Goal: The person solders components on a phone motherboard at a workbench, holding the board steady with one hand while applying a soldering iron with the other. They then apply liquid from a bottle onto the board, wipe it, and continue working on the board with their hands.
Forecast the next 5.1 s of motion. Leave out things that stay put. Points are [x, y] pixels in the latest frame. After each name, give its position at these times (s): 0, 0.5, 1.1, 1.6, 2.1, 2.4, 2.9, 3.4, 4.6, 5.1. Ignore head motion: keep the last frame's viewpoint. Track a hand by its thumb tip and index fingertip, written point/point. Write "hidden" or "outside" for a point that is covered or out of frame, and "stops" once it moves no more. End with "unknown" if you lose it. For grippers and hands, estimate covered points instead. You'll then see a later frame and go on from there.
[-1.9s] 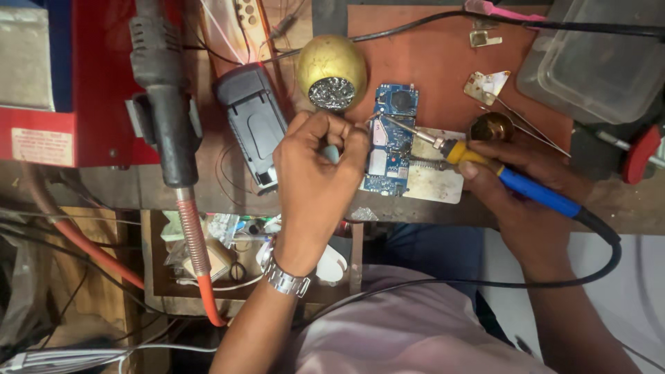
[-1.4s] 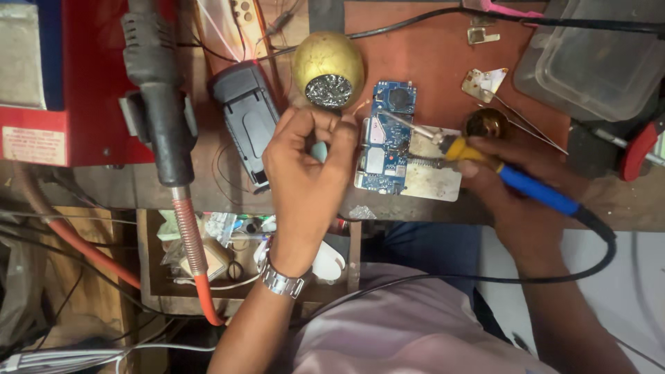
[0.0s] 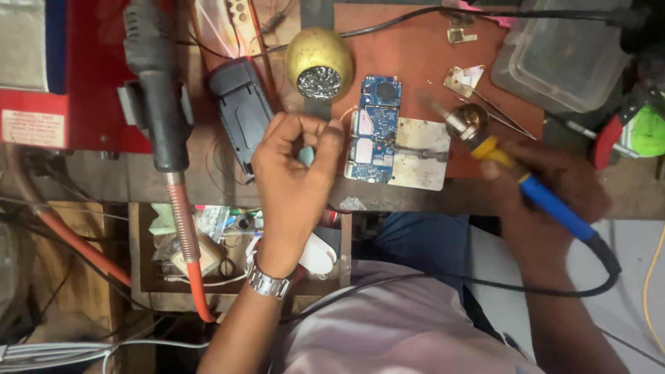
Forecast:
blue and yellow soldering iron: [509, 166] [501, 156] [491, 150] [486, 148] [474, 143] [470, 138] [464, 134] [481, 137] [450, 144] [533, 146]
teal spool of copper desoldering wick: [306, 156] [303, 151] [302, 148] [301, 147] [298, 144] [295, 140] [294, 140] [294, 144] [260, 160] [270, 188]
left hand: [332, 126]/[327, 139] [329, 120]/[324, 135] [329, 119]/[324, 134] [328, 119]/[323, 133] [324, 118]/[320, 130] [320, 113]/[317, 127] [320, 114]/[318, 125] [319, 117]/[316, 129] [288, 126]/[287, 137] [298, 154]/[295, 166]
right hand: [488, 160]/[516, 151] [482, 146]/[497, 143] [475, 143]/[488, 138] [469, 141]/[482, 136] [458, 139]/[473, 132] [454, 133]/[467, 127] [448, 131]/[461, 125] [465, 133]/[478, 125] [440, 146]/[453, 132] [514, 149]/[566, 131]

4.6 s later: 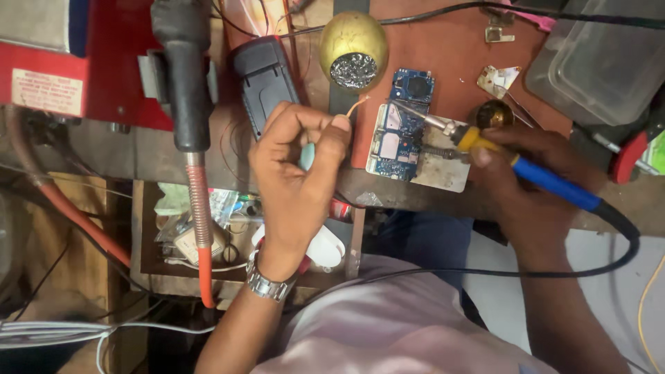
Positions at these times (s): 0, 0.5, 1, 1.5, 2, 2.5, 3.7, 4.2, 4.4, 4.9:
blue and yellow soldering iron: [497, 154] [584, 164] [584, 198] [589, 219] [554, 186] [548, 181] [547, 190] stops
teal spool of copper desoldering wick: [308, 156] [317, 186] [321, 201] [360, 200] [371, 193] [364, 188] stops
left hand: [342, 123]/[338, 134] [351, 153]/[345, 165] [354, 170]/[347, 180] [395, 164]/[387, 180] [402, 163]/[391, 176] [394, 157]/[383, 169] [401, 162]/[385, 177] stops
right hand: [486, 155]/[500, 141] [564, 165]/[621, 151] [559, 202]/[621, 196] [571, 214]/[611, 201] [541, 183]/[554, 171] [534, 179]/[545, 165] [538, 187]/[546, 183] [536, 186]/[543, 182] [535, 187]/[542, 179] [532, 188]/[542, 175]

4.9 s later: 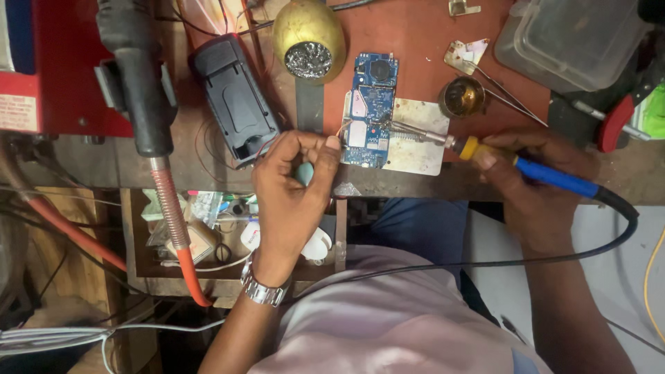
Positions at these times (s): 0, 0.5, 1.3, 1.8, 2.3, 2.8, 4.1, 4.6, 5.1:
blue and yellow soldering iron: [497, 157] [499, 156] [500, 158] [503, 157] [487, 162] [488, 157] [470, 149] [472, 151] [499, 206]
teal spool of copper desoldering wick: [304, 173] [306, 172] [306, 177] [300, 177] [296, 178] [296, 173] [291, 171] [291, 174] [277, 268]
left hand: [335, 141]/[326, 155] [336, 142]/[325, 156] [336, 146]/[328, 162] [330, 145]/[322, 161] [326, 147]/[317, 161] [325, 143]/[317, 157] [320, 140]/[312, 154] [321, 144]/[313, 157] [323, 250]/[317, 251]
right hand: [486, 157]/[496, 143] [488, 157]/[495, 147] [487, 159]/[495, 147] [495, 158]/[500, 152] [474, 158]/[482, 153] [473, 154]/[483, 150] [457, 147]/[467, 141] [462, 149]/[473, 139] [479, 204]/[519, 189]

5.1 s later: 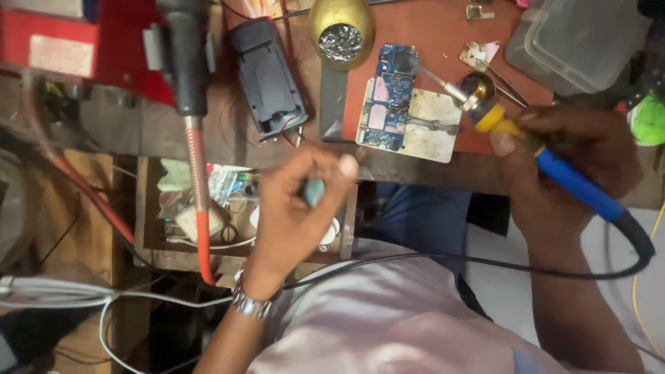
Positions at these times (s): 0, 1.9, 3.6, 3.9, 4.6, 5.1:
teal spool of copper desoldering wick: [313, 191] [112, 342] hidden [271, 246] [354, 145] [343, 138]
left hand: [358, 174]/[350, 180] [106, 322]/[61, 305] outside [286, 239]/[269, 213] [372, 152]/[373, 111] [345, 135]/[340, 90]

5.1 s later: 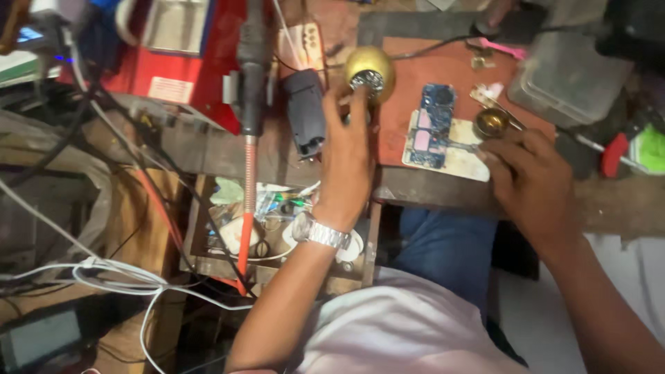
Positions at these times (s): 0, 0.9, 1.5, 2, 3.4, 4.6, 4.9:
teal spool of copper desoldering wick: [364, 139] [341, 138] stops
brown bottle with label: hidden hidden hidden hidden outside [540, 171] [511, 166]
pale yellow bottle cap: hidden hidden hidden hidden outside [478, 155] [444, 147]
left hand: [367, 129]/[363, 88] [192, 343]/[167, 344] [185, 262]/[172, 259] [272, 322]/[261, 316] outside [473, 147]/[461, 142] [447, 121]/[431, 140]
right hand: [486, 157]/[486, 146] [391, 205]/[395, 188] [364, 250]/[360, 232] [350, 244]/[335, 232] [338, 298]/[320, 287] [539, 210]/[548, 147] [533, 197]/[520, 142]

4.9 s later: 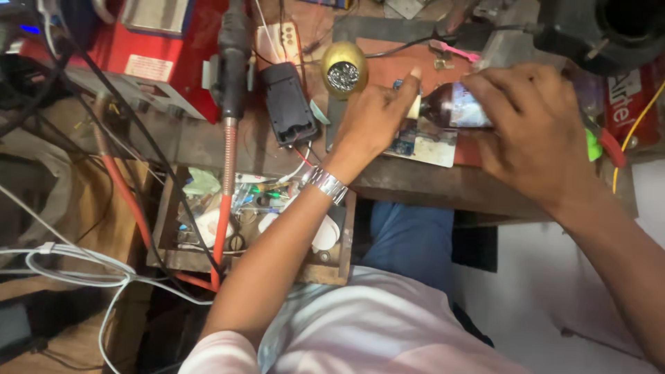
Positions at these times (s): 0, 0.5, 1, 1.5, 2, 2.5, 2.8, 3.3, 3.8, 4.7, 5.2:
brown bottle with label: [468, 106] [465, 105] [414, 108] [390, 108] [387, 114] [384, 111] [382, 110] [384, 112] [410, 128] [367, 156] [375, 157]
pale yellow bottle cap: [414, 107] [370, 111] [322, 115] [303, 125] [309, 127] [305, 128] [304, 128] [307, 130] [322, 123] [328, 116] [337, 115]
left hand: [415, 81]/[402, 104] [395, 78]/[386, 86] [312, 97]/[323, 106] [293, 107]/[308, 115] [298, 110]/[311, 117] [295, 111]/[308, 118] [294, 110]/[307, 117] [299, 114]/[311, 120] [323, 133]/[324, 106] [326, 120]/[330, 95] [335, 122]/[338, 99]
right hand: [486, 135]/[474, 81] [486, 134]/[464, 87] [437, 99]/[416, 79] [408, 102]/[392, 83] [410, 107]/[385, 89] [409, 103]/[383, 89] [411, 101]/[377, 87] [406, 105]/[378, 89] [399, 161]/[416, 103] [352, 175]/[381, 132] [364, 179]/[388, 130]

